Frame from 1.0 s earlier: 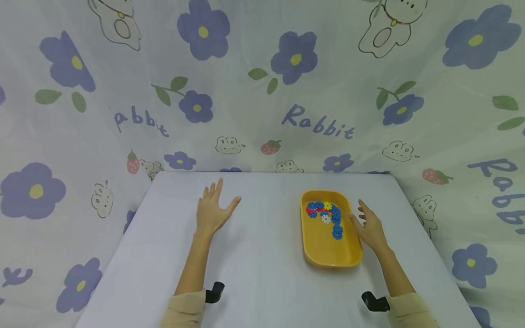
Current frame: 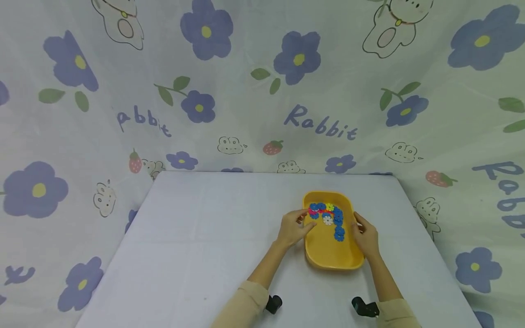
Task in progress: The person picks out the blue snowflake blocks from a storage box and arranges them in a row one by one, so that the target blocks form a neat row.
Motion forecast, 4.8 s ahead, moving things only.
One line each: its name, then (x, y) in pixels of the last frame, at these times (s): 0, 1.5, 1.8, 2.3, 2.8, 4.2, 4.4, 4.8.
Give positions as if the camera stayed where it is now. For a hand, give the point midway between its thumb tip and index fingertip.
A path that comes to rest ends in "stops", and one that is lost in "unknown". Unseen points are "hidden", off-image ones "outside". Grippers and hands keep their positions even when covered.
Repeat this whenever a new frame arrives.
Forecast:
left hand: (309, 219) (342, 238) (339, 236) (338, 238) (338, 241) (338, 239) (338, 236) (337, 227)

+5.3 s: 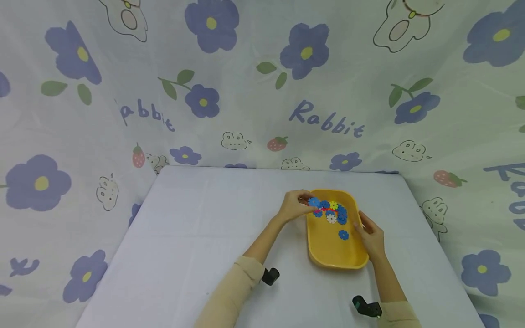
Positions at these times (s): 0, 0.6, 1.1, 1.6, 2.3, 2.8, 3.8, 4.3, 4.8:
blue snowflake block: (313, 201) (260, 193) (224, 196) (215, 203) (220, 205) stops
left hand: (312, 205) (257, 195) (219, 197) (209, 205) (214, 207) (212, 205) (270, 198) (310, 207) (334, 217)

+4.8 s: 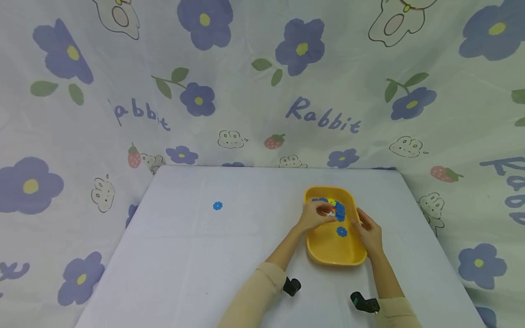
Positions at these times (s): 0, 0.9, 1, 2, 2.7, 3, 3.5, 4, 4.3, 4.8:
left hand: (332, 215) (342, 226) (341, 227) (342, 235) (343, 234) (344, 226) (343, 229) (342, 231) (345, 231) (347, 228)

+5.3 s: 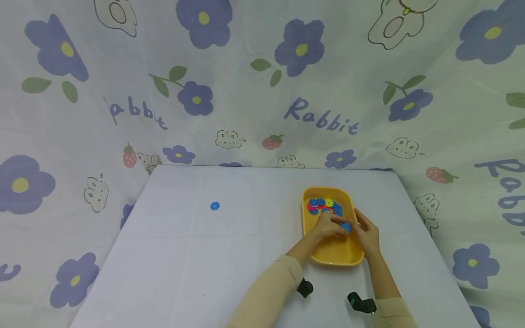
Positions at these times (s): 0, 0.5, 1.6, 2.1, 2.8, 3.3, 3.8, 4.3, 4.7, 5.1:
blue snowflake block: (346, 227) (341, 222) (277, 197) (242, 204) (239, 209) (238, 206) (237, 205) (230, 205) (227, 204) (226, 204)
left hand: (346, 230) (341, 225) (275, 199) (239, 205) (233, 212) (232, 208) (232, 206) (226, 205) (222, 205) (221, 203)

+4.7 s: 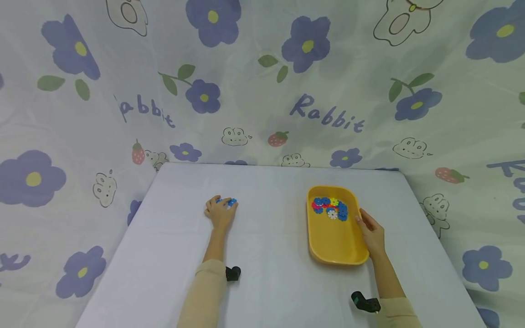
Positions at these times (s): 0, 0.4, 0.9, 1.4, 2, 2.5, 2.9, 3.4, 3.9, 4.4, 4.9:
left hand: (228, 202) (226, 201) (225, 202) (223, 200) (225, 200) (224, 200) (245, 200) (309, 207) (334, 208) (340, 208) (345, 221)

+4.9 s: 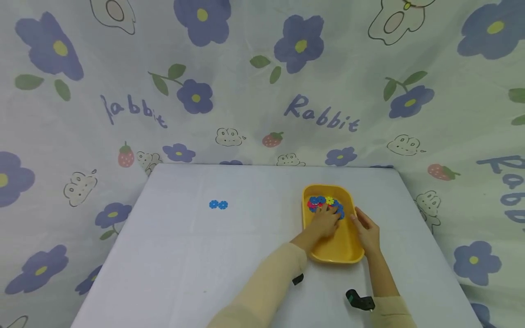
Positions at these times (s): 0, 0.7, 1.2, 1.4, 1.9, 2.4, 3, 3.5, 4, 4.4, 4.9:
blue snowflake block: (340, 214) (343, 229) (344, 230) (344, 232) (345, 229) (346, 226) (344, 220) (333, 215) (295, 207) (265, 205) (251, 211)
left hand: (339, 221) (341, 232) (343, 234) (343, 234) (345, 232) (344, 226) (344, 222) (333, 217) (293, 209) (264, 208) (248, 212)

